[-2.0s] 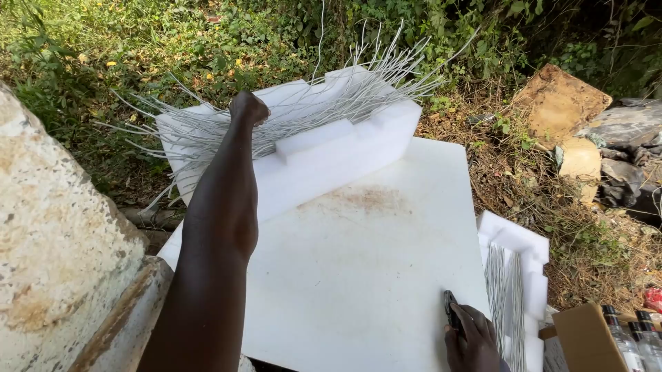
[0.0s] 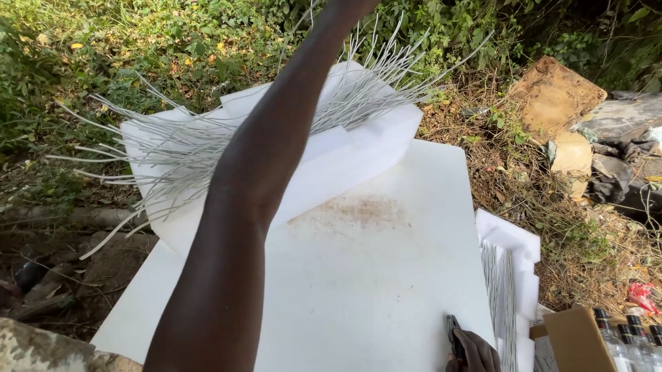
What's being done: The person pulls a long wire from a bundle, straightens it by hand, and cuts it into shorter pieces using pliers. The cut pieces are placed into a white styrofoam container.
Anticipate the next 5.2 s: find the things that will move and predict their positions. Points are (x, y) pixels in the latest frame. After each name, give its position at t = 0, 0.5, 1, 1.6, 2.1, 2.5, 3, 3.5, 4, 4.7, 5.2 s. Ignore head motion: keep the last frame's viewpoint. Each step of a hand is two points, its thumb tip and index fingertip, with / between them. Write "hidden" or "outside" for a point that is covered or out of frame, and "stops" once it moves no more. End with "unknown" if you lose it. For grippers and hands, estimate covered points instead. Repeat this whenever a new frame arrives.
long thin grey wire: hidden hidden (436, 175) (388, 197) (383, 203) (402, 214) (394, 225) (406, 236) (403, 242) (416, 260) (409, 273)
right hand: (450, 352)/(457, 335) (445, 324)/(457, 306) (438, 300)/(417, 306) (440, 331)/(431, 347) (451, 349)/(421, 343) (433, 316)/(428, 342) (436, 333)/(419, 347) (435, 315)/(427, 344) (440, 329)/(433, 358) (437, 327)/(430, 360) (429, 330)/(426, 365)

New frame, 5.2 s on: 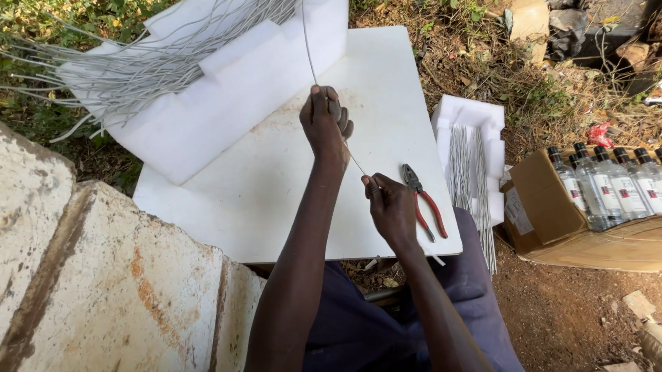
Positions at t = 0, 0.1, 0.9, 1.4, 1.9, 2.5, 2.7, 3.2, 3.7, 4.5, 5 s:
long thin grey wire: (339, 134) (335, 140) (357, 140) (362, 157) (377, 165) (388, 174) (399, 179) (399, 182) (415, 195) (414, 190) (412, 196)
left hand: (311, 85)/(334, 97) (302, 78)/(323, 89) (315, 93)/(336, 101) (304, 103)/(323, 109) (312, 118)/(331, 125) (325, 136)/(344, 139) (318, 141)/(335, 137) (313, 142)/(329, 143) (324, 150)/(339, 150) (302, 143)/(318, 145) (317, 147)/(334, 149)
right hand: (366, 177)/(369, 203) (367, 180)/(372, 205) (377, 162)/(380, 181) (378, 173)/(390, 193) (389, 174)/(404, 197) (388, 172)/(400, 196) (395, 180)/(407, 196) (386, 177)/(399, 197) (384, 181)/(391, 193) (381, 182)/(390, 194) (384, 177)/(393, 198)

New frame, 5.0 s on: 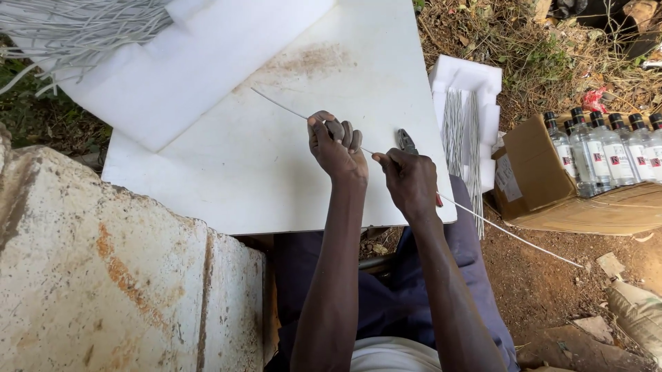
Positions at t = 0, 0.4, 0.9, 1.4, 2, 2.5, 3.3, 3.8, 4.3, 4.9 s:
long thin grey wire: (407, 174) (435, 188) (426, 188) (453, 212) (462, 201) (462, 211) (476, 222) (465, 227) (482, 230) (467, 193)
left hand: (307, 117)/(325, 121) (318, 124)/(337, 127) (297, 117)/(317, 123) (327, 118)/(348, 121) (317, 112)/(328, 101) (329, 112)/(336, 108) (360, 115)/(367, 113) (351, 115)/(359, 117) (363, 109)/(376, 98) (378, 115)/(393, 104)
right hand: (377, 152)/(386, 175) (372, 158)/(381, 173) (370, 155)/(377, 173) (372, 152)/(381, 168) (387, 151)/(402, 177) (379, 146)/(389, 171) (388, 142)/(392, 165) (383, 142)/(393, 167) (396, 138)/(401, 167) (388, 123)/(395, 156)

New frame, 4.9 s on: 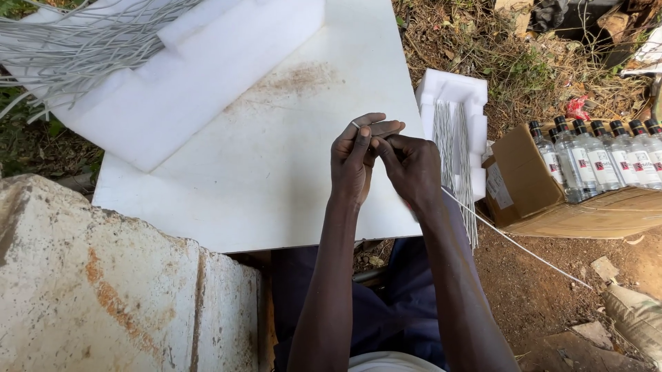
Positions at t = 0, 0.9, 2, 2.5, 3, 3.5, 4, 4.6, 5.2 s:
long thin grey wire: (457, 202) (476, 190) (467, 201) (444, 194) (451, 194) (453, 189) (443, 180) (432, 174) (416, 165)
left hand: (365, 129)/(380, 118) (310, 113)/(324, 100) (303, 100)/(325, 114) (317, 92)/(343, 95) (314, 89)/(340, 93) (354, 100)/(374, 97) (388, 96)/(395, 83) (374, 84)/(385, 75) (393, 84)/(408, 90)
right hand: (375, 137)/(385, 169) (420, 166)/(419, 174) (435, 181)/(432, 185) (433, 184)/(425, 186) (438, 184)/(435, 181) (442, 178)/(438, 174) (442, 178)/(430, 177) (435, 180)/(422, 173) (424, 184)/(415, 167)

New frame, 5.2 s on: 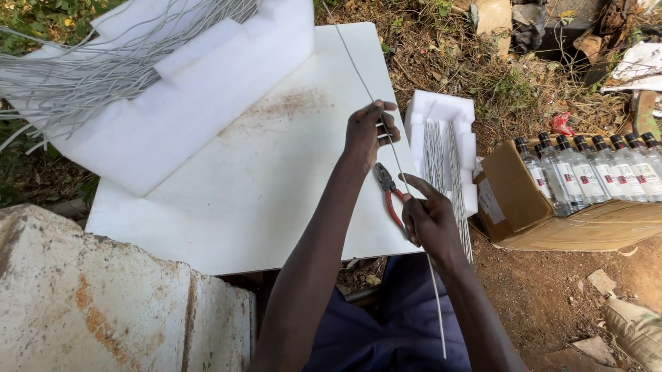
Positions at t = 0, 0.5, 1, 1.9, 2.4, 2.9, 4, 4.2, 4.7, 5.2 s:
long thin grey wire: (402, 180) (382, 173) (378, 171) (371, 168) (369, 158) (363, 157) (361, 148) (364, 145) (376, 143) (372, 146)
left hand: (377, 103)/(393, 107) (354, 97)/(378, 99) (354, 97)/(377, 102) (354, 101)/(374, 111) (349, 87)/(368, 99) (351, 85)/(369, 100) (345, 94)/(361, 107) (345, 94)/(362, 107) (356, 84)/(373, 101) (356, 92)/(374, 102)
right hand: (409, 198)/(400, 182) (396, 207)/(384, 188) (391, 203)/(378, 186) (385, 219)/(370, 207) (387, 227)/(365, 221) (376, 230)/(357, 231) (379, 224)/(368, 223) (384, 223)/(372, 222) (403, 210)/(379, 209) (387, 222)/(370, 220)

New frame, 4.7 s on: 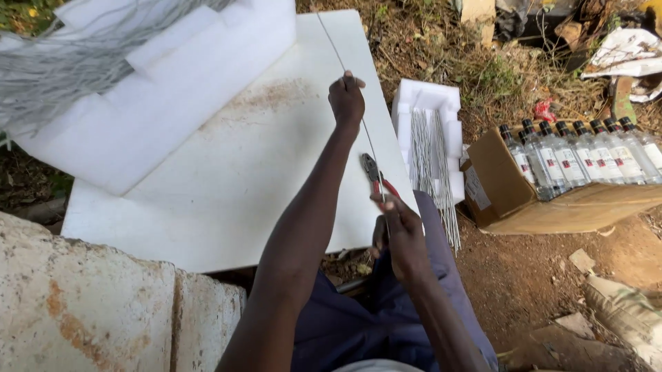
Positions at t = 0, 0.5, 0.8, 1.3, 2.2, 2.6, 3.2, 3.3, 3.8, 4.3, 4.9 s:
long thin grey wire: (367, 134) (363, 137) (364, 140) (356, 138) (357, 136) (356, 132) (373, 156) (371, 159) (368, 161) (370, 165) (373, 165)
left hand: (346, 73)/(363, 91) (346, 81)/(364, 91) (349, 105)/(366, 110) (354, 108)/(366, 116) (351, 109)/(371, 112) (345, 109)/(364, 110) (361, 98)/(374, 107) (354, 79)/(367, 86) (349, 71)/(356, 78) (348, 74)/(357, 84) (353, 87)/(370, 91)
right hand: (394, 202)/(370, 201) (378, 214)/(361, 212) (383, 194)/(373, 177) (376, 199)/(369, 177) (365, 200)/(355, 182) (365, 190)/(350, 177) (377, 194)/(370, 172) (376, 207)/(367, 186) (379, 220)/(374, 196) (381, 225)/(378, 201) (383, 196)/(378, 173)

